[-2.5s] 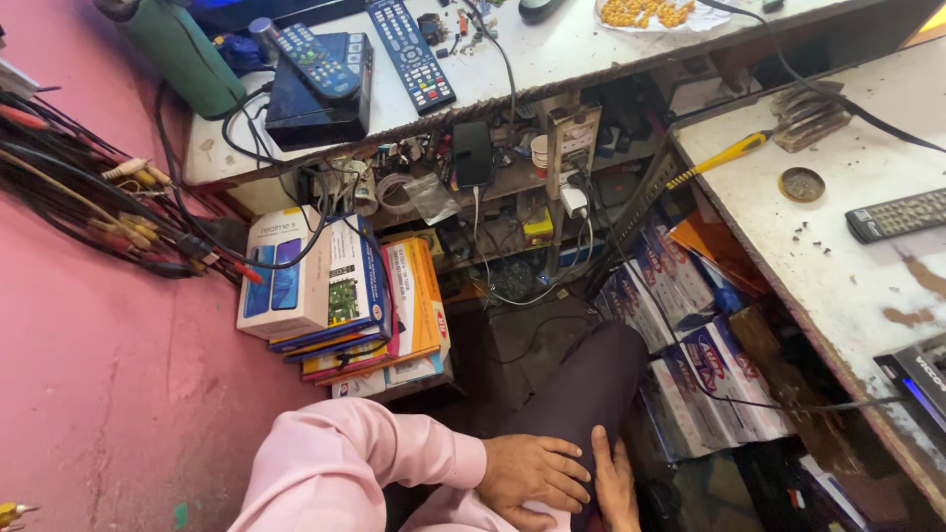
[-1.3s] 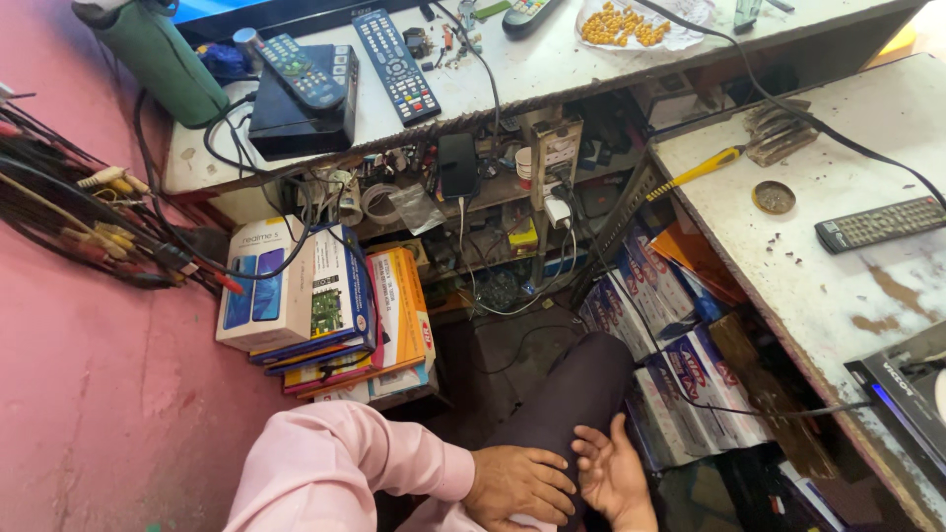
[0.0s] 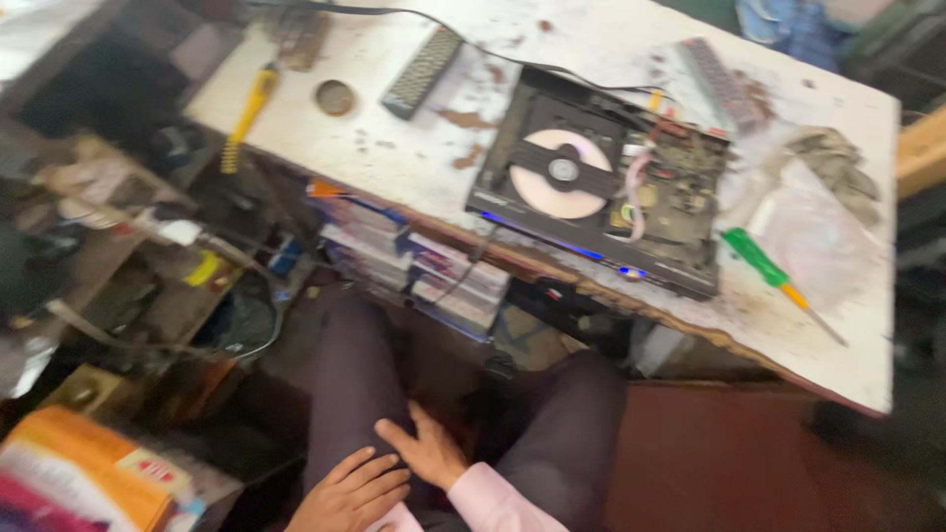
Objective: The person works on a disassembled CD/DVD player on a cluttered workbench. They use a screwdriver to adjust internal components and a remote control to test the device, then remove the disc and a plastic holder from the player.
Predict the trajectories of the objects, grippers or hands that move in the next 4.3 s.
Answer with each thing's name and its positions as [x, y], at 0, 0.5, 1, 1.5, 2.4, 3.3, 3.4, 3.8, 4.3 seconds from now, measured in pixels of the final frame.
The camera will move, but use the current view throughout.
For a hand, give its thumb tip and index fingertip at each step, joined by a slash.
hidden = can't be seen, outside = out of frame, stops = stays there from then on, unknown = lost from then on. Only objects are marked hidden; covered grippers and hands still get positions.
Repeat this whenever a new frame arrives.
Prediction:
green-handled screwdriver: [778, 279] [778, 279] [773, 261] [787, 256] [743, 335] [678, 326] [673, 323] [672, 305] [732, 260]
small metal screw: hidden hidden hidden hidden hidden [538, 314] [539, 316] [539, 308] [577, 230]
left hand: [391, 521]/[401, 489] [384, 523]/[395, 487] [370, 389]/[381, 361] [431, 110]/[433, 102] [521, 296]/[528, 291] [528, 312]/[535, 307] [528, 311]/[533, 307] [527, 304]/[533, 300] [539, 269]/[550, 238]
right hand: [384, 428]/[403, 403] [520, 378]/[512, 378] [780, 296]/[795, 277] [792, 281]/[801, 274] [721, 340]/[757, 314] [650, 328]/[737, 318] [643, 324]/[749, 310] [646, 311]/[773, 290] [706, 263]/[859, 259]

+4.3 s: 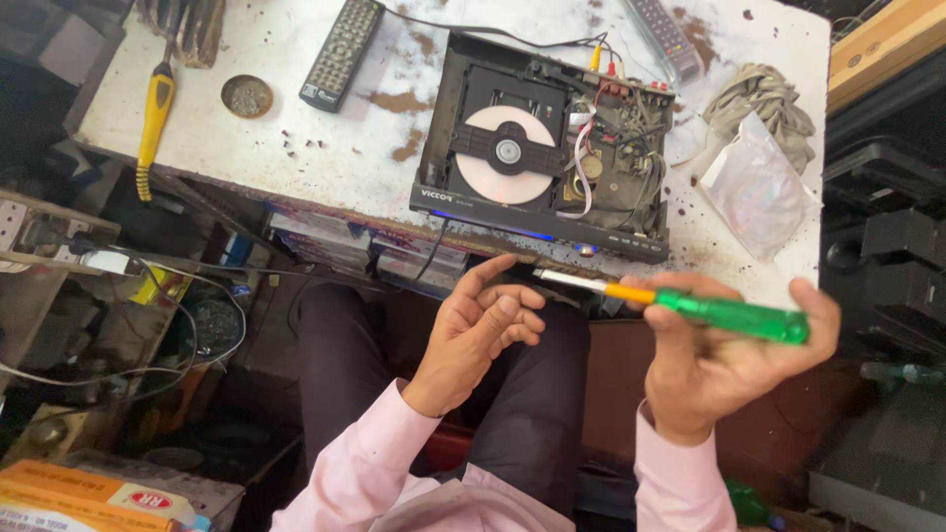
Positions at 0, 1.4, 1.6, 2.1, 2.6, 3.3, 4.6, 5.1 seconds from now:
green-handled screwdriver: [677, 301] [619, 102] [602, 83] [592, 88] [596, 85] [585, 81] stops
left hand: [507, 300]/[514, 260] [424, 347]/[430, 336] [424, 351]/[429, 338] [379, 388]/[375, 370] [365, 445]/[361, 412] [360, 440]/[359, 409] stops
right hand: [655, 303]/[784, 290] [582, 109]/[681, 37] [561, 95]/[654, 6] [601, 45]/outside [622, 29]/[656, 14] [612, 13]/[651, 23] [618, 19]/[659, 28] [598, 21]/[655, 40]

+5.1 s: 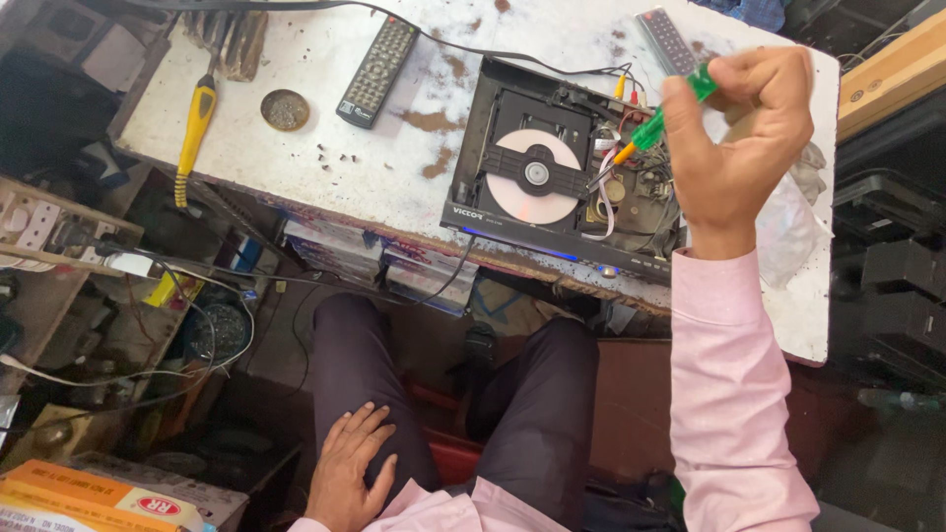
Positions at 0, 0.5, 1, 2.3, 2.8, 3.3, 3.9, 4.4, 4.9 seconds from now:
green-handled screwdriver: [647, 134] [642, 134] [643, 137] [718, 171] [608, 265] [519, 341] [570, 390] [597, 383] [595, 380]
right hand: [665, 81]/[716, 100] [674, 82]/[705, 92] [664, 90]/[709, 90] [736, 184]/[729, 168] unknown

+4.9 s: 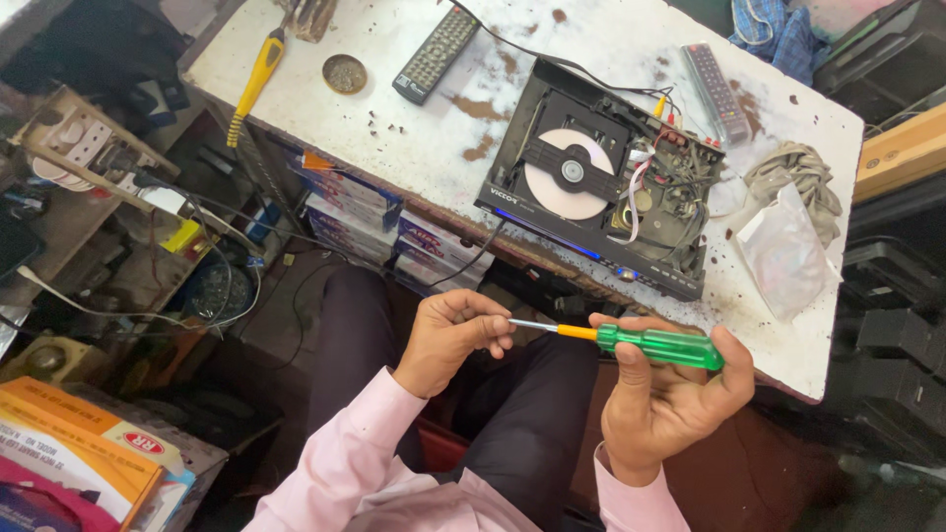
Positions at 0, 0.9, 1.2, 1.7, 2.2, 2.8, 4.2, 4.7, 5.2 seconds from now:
green-handled screwdriver: [618, 338] [627, 177] [630, 167] [611, 192] [602, 185] [625, 120] [552, 57] [553, 51] [546, 52]
small metal screw: [510, 321] [506, 180] [508, 171] hidden hidden [530, 131] hidden hidden hidden
left hand: [499, 321]/[503, 315] [493, 220]/[500, 209] [503, 206]/[502, 173] [503, 207]/[513, 193] [512, 212]/[510, 192] [454, 263]/[450, 255] [384, 394]/[373, 344] [379, 389]/[372, 345] [378, 387]/[373, 345]
right hand: [626, 340]/[714, 331] [647, 177]/[755, 159] [647, 166]/[754, 148] [611, 197]/[705, 171] [599, 191]/[685, 159] [622, 125]/[712, 90] [582, 10]/outside outside outside/[605, 2]

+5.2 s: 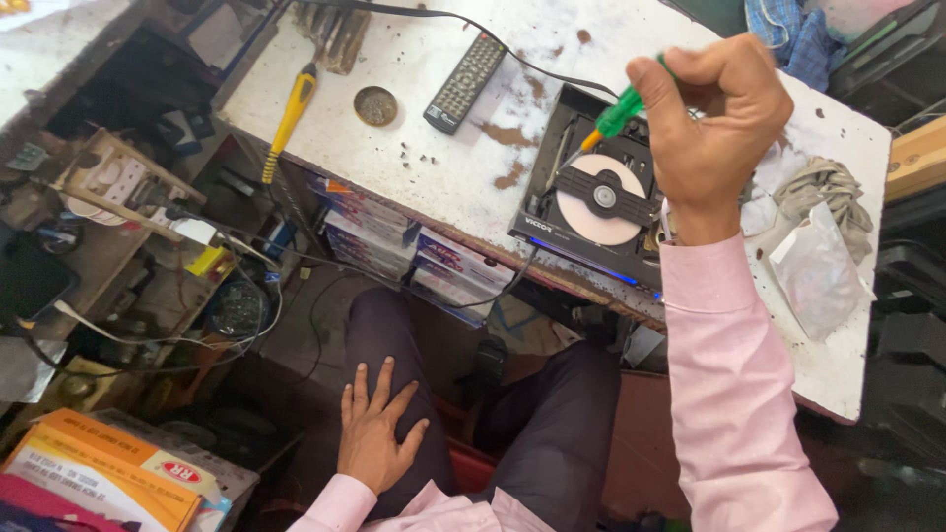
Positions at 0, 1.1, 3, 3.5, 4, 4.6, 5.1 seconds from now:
green-handled screwdriver: [613, 120] [612, 123] hidden hidden [610, 103] [841, 296] [764, 312]
left hand: [422, 424]/[415, 381] [425, 423]/[418, 379] [428, 422]/[420, 384] [428, 424]/[420, 386] [425, 429]/[416, 392] [431, 430]/[426, 389] [437, 466]/[434, 410]

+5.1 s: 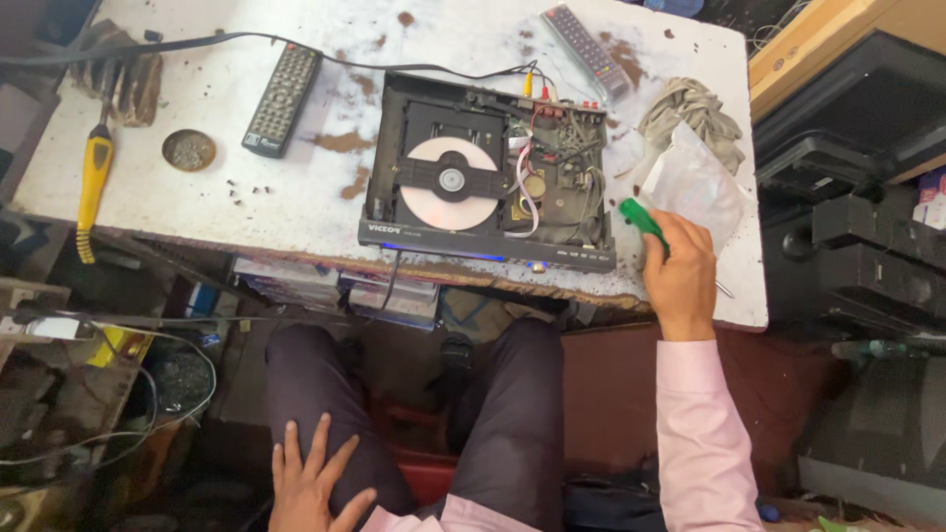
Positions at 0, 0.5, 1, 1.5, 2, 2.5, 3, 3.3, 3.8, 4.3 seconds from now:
left hand: [369, 493]/[354, 436] [369, 492]/[372, 462] [366, 501]/[374, 467] [363, 505]/[370, 474] [362, 499]/[369, 466] [365, 488]/[369, 461] [367, 469]/[370, 462] [370, 468]/[371, 460] [370, 485]/[377, 460] [371, 488]/[378, 457]
right hand: [650, 235]/[655, 210] [522, 396]/[540, 362] [495, 406]/[521, 345] [494, 401]/[521, 346] [488, 393]/[519, 333] [489, 375]/[519, 323] stops

